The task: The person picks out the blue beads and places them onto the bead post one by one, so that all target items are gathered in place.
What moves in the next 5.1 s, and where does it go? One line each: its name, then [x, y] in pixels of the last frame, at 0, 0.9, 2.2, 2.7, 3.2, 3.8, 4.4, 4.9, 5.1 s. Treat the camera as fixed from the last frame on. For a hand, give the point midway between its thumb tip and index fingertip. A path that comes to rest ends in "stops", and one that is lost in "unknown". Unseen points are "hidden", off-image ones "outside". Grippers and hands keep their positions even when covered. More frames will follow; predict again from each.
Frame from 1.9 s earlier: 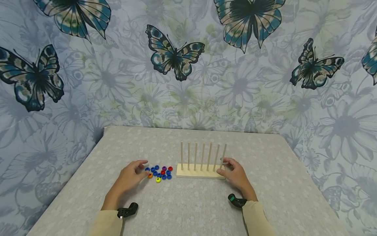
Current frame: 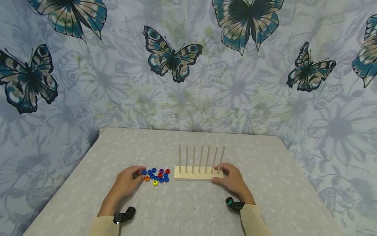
blue bead: [144, 172] [143, 171] [140, 157] [151, 146] [161, 139] [167, 141] [174, 143] [177, 143] [177, 143]
left hand: [141, 172] [139, 171] [138, 158] [149, 147] [158, 140] [165, 142] [171, 143] [174, 143] [175, 144]

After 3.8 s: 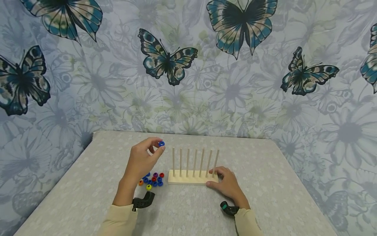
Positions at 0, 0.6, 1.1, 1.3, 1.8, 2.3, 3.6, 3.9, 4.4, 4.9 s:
blue bead: [161, 144] [168, 145] [171, 145] [171, 145] [173, 146] [173, 146] [173, 148] [174, 175] stops
left hand: [159, 145] [165, 145] [168, 146] [169, 146] [170, 147] [169, 147] [170, 148] [170, 148] [165, 146] [150, 142]

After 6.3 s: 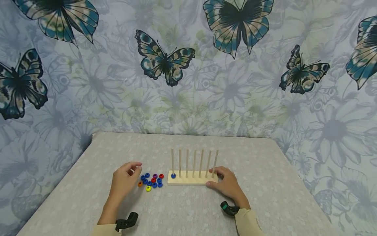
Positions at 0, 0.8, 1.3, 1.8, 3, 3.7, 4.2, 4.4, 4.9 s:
left hand: [136, 165] [135, 172] [136, 175] [137, 176] [138, 177] [138, 175] [137, 174] stops

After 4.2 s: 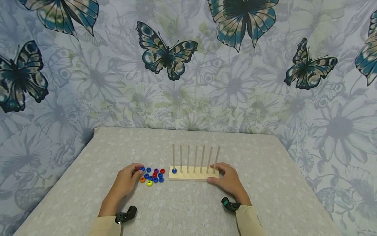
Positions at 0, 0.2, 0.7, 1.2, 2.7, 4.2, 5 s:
blue bead: [143, 169] [143, 169] [142, 167] [140, 164] [142, 150] [157, 136] [169, 141]
left hand: [138, 168] [138, 167] [136, 167] [135, 165] [138, 150] [153, 137] [165, 141]

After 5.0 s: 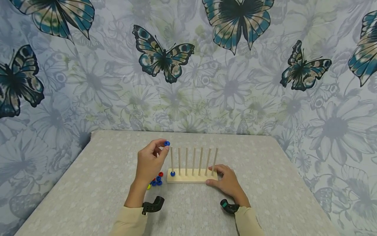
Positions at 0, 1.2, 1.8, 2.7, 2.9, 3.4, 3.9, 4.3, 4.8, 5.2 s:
blue bead: [167, 144] [171, 145] [171, 146] [172, 148] [172, 148] [172, 149] [173, 171] stops
left hand: [163, 144] [168, 146] [167, 147] [168, 148] [168, 149] [168, 149] [166, 148] [162, 147] [151, 148] [145, 154]

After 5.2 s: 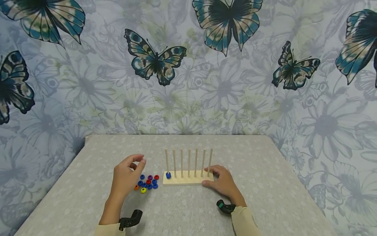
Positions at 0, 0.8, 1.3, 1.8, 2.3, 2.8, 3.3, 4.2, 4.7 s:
left hand: [140, 157] [138, 168] [136, 175] [137, 179] [138, 182] [137, 183] [138, 183] [138, 181] [138, 179]

